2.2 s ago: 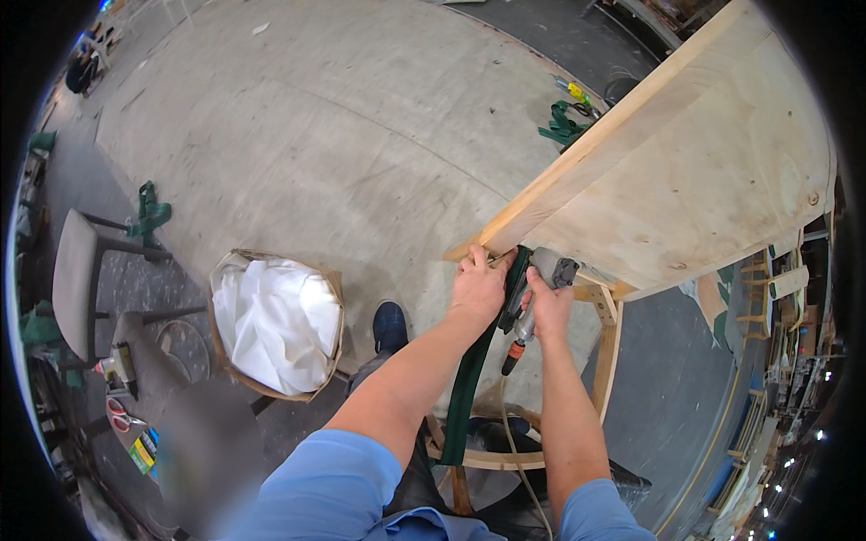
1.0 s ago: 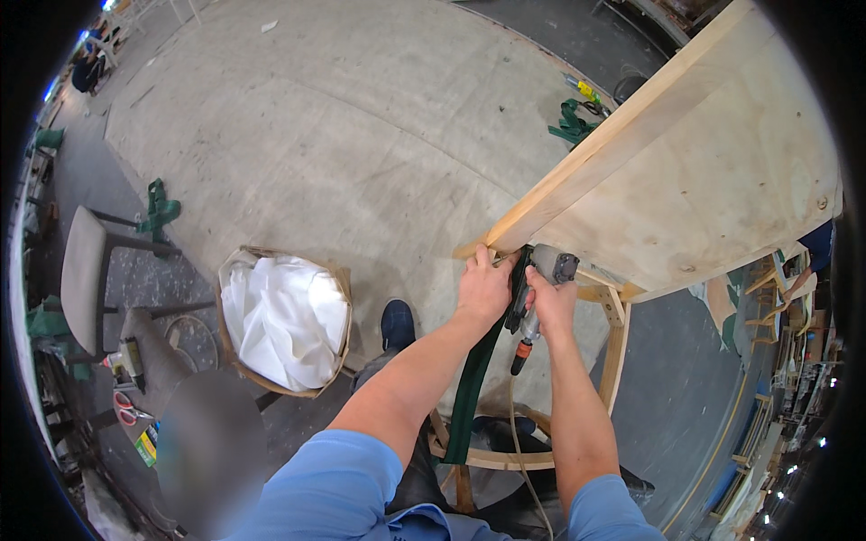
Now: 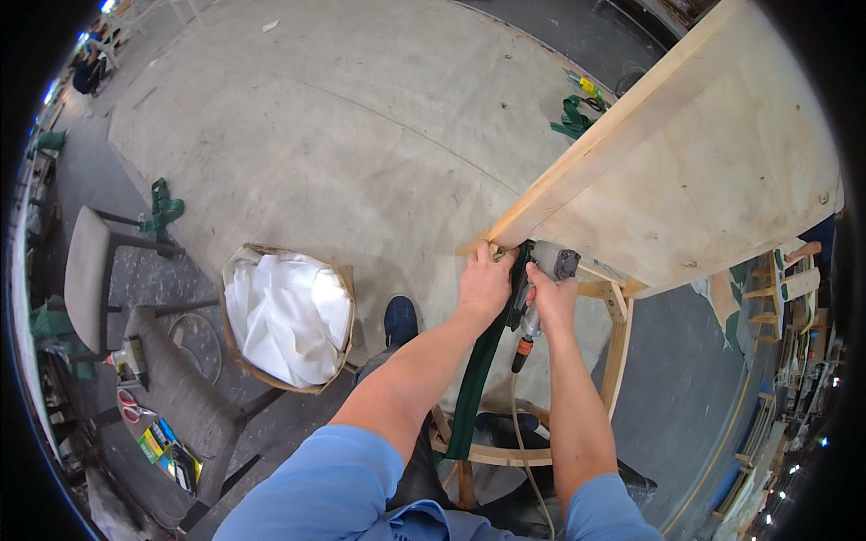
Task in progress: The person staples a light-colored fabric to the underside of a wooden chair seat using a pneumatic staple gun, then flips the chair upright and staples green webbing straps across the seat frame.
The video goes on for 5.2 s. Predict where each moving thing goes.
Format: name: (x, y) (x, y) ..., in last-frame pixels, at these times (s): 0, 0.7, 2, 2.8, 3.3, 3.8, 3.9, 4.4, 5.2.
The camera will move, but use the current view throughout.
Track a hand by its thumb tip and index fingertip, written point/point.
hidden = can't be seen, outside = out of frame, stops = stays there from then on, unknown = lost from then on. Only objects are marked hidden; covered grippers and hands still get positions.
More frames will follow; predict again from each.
wooden chair frame: (612, 237) (606, 261) (641, 334) (638, 257) (626, 248) (629, 252) (629, 252) (629, 252) (620, 240)
pneumatic staple gun: (541, 281) (640, 422) (590, 534) stops
green webbing strap: (480, 354) (482, 354) (486, 370) (517, 330) (515, 328) (515, 316) (509, 314) (492, 303) (515, 296)
left hand: (505, 273)/(513, 254) (500, 265)/(504, 253) (461, 434)/(466, 452) (496, 397)/(498, 402) (491, 411)/(495, 427) (471, 428)/(466, 445) (470, 429)/(464, 446) (458, 431)/(444, 429) (483, 401)/(516, 376)
right hand: (530, 266)/(532, 276) (654, 404)/(648, 404) (622, 522)/(626, 518) (590, 505)/(595, 495) (533, 440)/(522, 430) (474, 401)/(468, 403) (471, 400)/(463, 402) (459, 402)/(456, 402) (470, 391)/(469, 382)

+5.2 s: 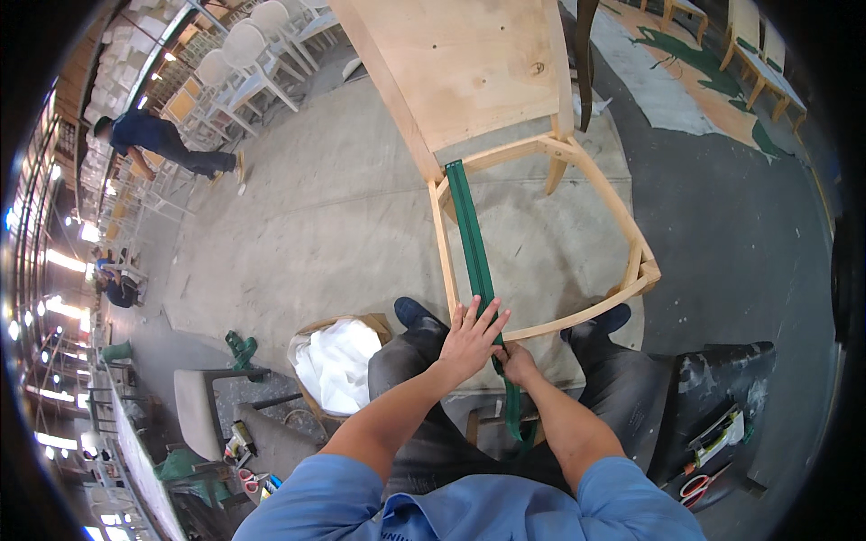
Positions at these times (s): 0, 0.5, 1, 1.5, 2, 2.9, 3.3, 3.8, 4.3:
green webbing strap: (474, 250) (472, 244) (475, 240) (474, 275) (481, 273) (498, 260) (499, 249) stops
left hand: (499, 348)/(508, 309) (494, 351)/(504, 312) (501, 349)/(509, 312) (448, 301)/(455, 304) (492, 308)/(498, 315) (507, 320)/(510, 325) (509, 310)/(511, 313) stops
right hand: (497, 349)/(496, 342) (518, 333)/(489, 350) (511, 315)/(497, 316) (521, 337)/(512, 340) (524, 330)/(515, 334) (500, 298)/(492, 306) (550, 350)/(546, 355) (658, 341)/(657, 344) (690, 360)/(687, 368)

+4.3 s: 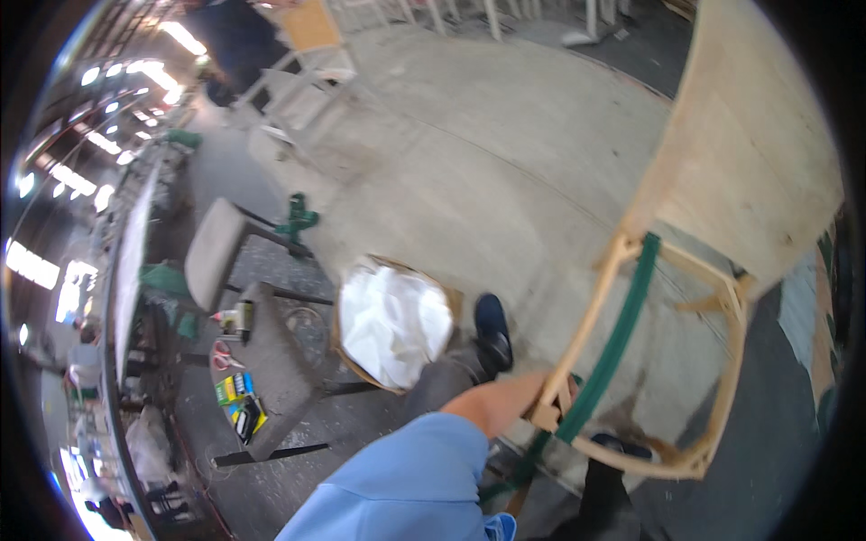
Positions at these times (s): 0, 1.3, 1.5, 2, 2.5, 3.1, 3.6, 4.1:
pneumatic staple gun: hidden (578, 481) (577, 480) (569, 477) (576, 495) outside outside outside
left hand: (578, 397)/(577, 400) (589, 386)/(589, 392) (590, 386)/(590, 393) (591, 387)/(592, 393) (593, 391)/(595, 397) (519, 415)/(515, 414) (560, 446)/(562, 433) (572, 424)/(569, 431)
right hand: outside (563, 463)/(566, 469) (562, 463)/(565, 468) (555, 458)/(560, 463) (571, 479)/(575, 477) outside outside outside

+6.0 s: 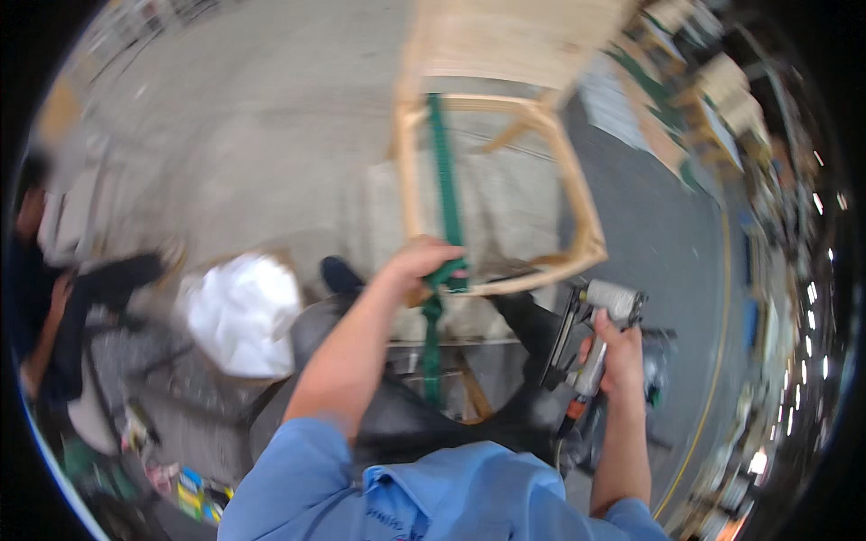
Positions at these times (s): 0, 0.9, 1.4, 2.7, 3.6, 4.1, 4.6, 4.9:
wooden chair frame: (487, 101) (521, 97) (538, 94) (538, 94) (490, 90) (488, 91) (460, 119) (485, 120)
pneumatic staple gun: (595, 329) (638, 391) stops
green webbing strap: (447, 189) (403, 190) (441, 187) (444, 181) (377, 236) stops
green webbing strap: hidden hidden hidden hidden (447, 348) (452, 329) (433, 366) (537, 356)
red-handled scissors: (631, 447) (631, 447) (638, 448) (499, 294) (618, 441) stops
left hand: (462, 250)/(464, 261) (457, 313)/(435, 305) (449, 292)/(460, 291) (451, 311)/(469, 301) (491, 308)/(490, 297) (459, 315)/(457, 306) (412, 373)/(407, 363) (538, 353)/(527, 352)
right hand: (597, 313)/(593, 312) (635, 397)/(631, 399) (631, 428)/(629, 424) (489, 302)/(487, 283) (613, 435)/(621, 437) (646, 416)/(655, 411) (641, 392)/(647, 382) (575, 371)/(575, 349)

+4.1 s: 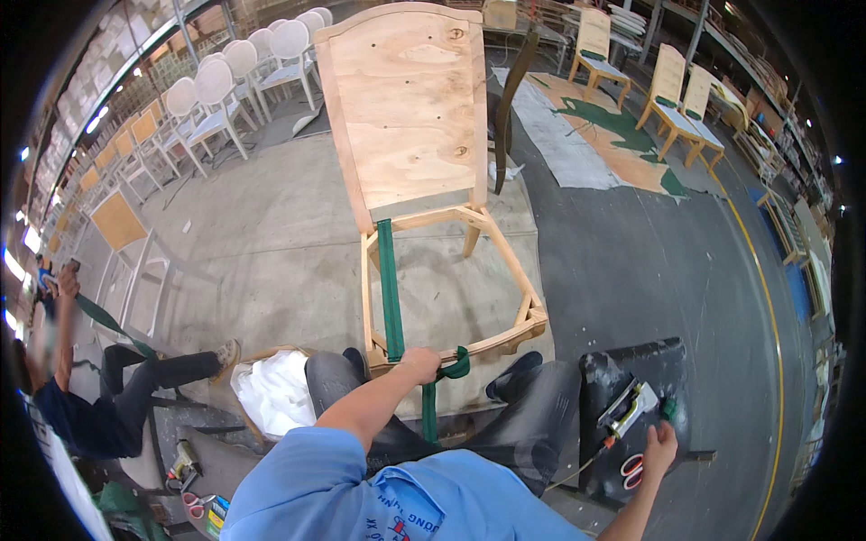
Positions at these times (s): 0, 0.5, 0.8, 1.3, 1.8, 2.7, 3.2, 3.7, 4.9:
wooden chair frame: (426, 203) (412, 230) stops
green webbing strap: (433, 385) (422, 417) (472, 381) (466, 381) (471, 380) (480, 356) (478, 317) (477, 323) (478, 325)
left hand: (435, 373)/(435, 368) (403, 422)/(401, 416) (467, 376)/(466, 380) (467, 377)/(469, 378) (459, 356)/(463, 357) (470, 331)/(468, 319) (459, 258)/(456, 261) (454, 250)/(449, 254) (463, 269)/(462, 247)
right hand: (654, 429)/(667, 422) (620, 402)/(627, 391) (512, 388)/(512, 372) (483, 384)/(478, 376) (477, 369)/(474, 369) (488, 326)/(488, 320) (475, 318)/(485, 299) (482, 286)/(483, 270) (470, 268)/(469, 253)

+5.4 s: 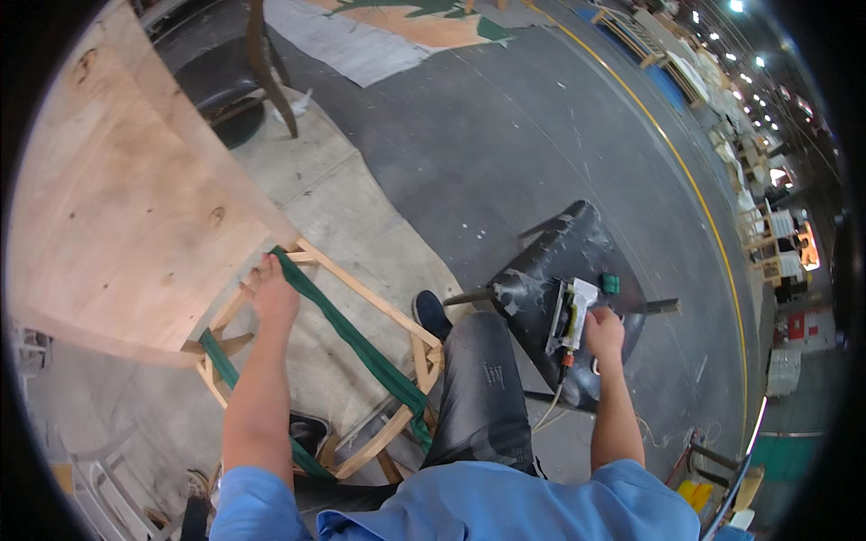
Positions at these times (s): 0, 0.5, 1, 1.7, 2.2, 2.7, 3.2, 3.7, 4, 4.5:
pneumatic staple gun: (571, 315) (578, 304) (347, 258) (307, 262) (301, 260) (297, 263) (296, 264) (291, 268) (292, 267) (302, 260)
right hand: (581, 309)/(590, 313) (581, 307)/(590, 293) (343, 250)/(354, 245) (288, 261)/(301, 256) (285, 261)/(298, 256) (281, 264)/(292, 261) (282, 267)/(289, 265) (279, 271)/(286, 270) (279, 268)/(289, 267) (288, 262)/(299, 258)

